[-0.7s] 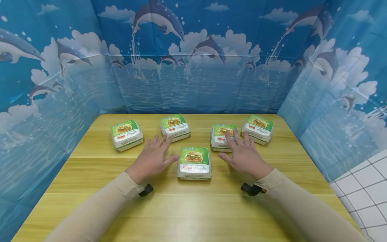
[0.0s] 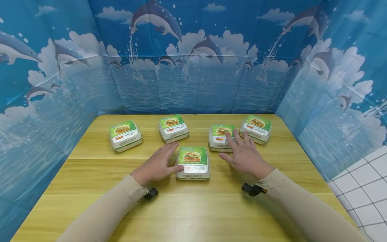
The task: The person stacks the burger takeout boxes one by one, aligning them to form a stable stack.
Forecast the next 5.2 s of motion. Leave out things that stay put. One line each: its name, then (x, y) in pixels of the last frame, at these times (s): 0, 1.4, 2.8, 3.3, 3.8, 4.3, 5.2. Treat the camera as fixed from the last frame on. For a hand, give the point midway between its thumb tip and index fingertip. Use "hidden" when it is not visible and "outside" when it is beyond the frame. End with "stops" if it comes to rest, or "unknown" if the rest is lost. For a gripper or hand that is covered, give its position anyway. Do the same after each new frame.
green and white burger box: (223, 137) (223, 137) (221, 138) (221, 138) (218, 131) (207, 139) (196, 152)

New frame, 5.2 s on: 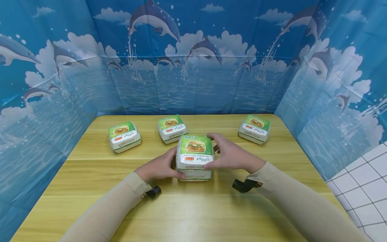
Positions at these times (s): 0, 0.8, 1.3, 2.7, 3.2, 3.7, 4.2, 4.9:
green and white burger box: (195, 152) (194, 154) (197, 154) (197, 156) (196, 157) (197, 157) (198, 157) (198, 163)
left hand: (193, 160) (192, 161) (191, 160) (191, 160) (191, 160) (188, 159) (176, 154) (148, 130)

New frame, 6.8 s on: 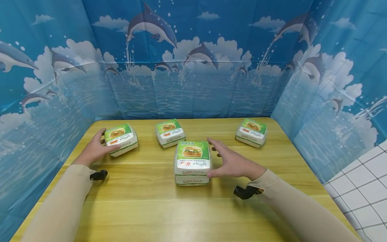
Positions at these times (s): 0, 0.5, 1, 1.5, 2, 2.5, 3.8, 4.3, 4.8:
green and white burger box: (121, 139) (139, 128) (175, 133) (191, 140) (193, 146) (193, 147) hidden (194, 147) (194, 147)
left hand: (118, 135) (135, 126) (170, 128) (189, 135) (192, 141) (191, 141) unknown
right hand: (212, 154) (212, 154) (212, 154) (210, 158) (209, 160) (209, 160) (215, 150) (215, 142) unknown

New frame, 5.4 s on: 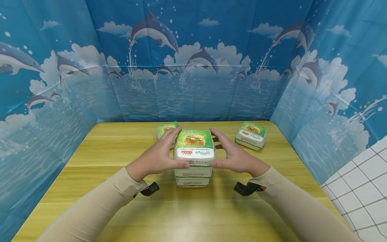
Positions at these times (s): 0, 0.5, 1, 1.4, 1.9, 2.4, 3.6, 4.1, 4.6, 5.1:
green and white burger box: (168, 132) (168, 132) (168, 132) (168, 132) (164, 136) (165, 136) (155, 118) (169, 120) (184, 130) (188, 135)

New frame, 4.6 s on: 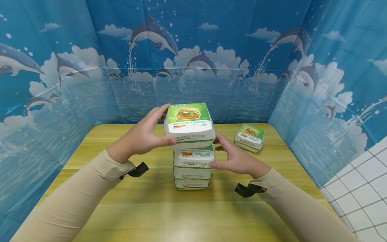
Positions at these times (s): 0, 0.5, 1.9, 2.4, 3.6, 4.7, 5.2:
green and white burger box: (189, 125) (196, 131) hidden (196, 134) (196, 135) hidden hidden
left hand: (181, 119) (187, 125) unknown

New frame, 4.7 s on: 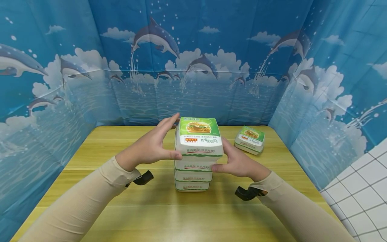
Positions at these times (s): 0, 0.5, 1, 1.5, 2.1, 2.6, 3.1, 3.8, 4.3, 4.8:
green and white burger box: (250, 140) (250, 140) (250, 140) (250, 140) (249, 140) (247, 140) (248, 140) (245, 114) (231, 98) (213, 109)
right hand: (214, 152) (214, 152) (223, 144) (251, 125) (261, 137) (261, 139) (263, 139) (264, 115) (256, 98) (239, 105)

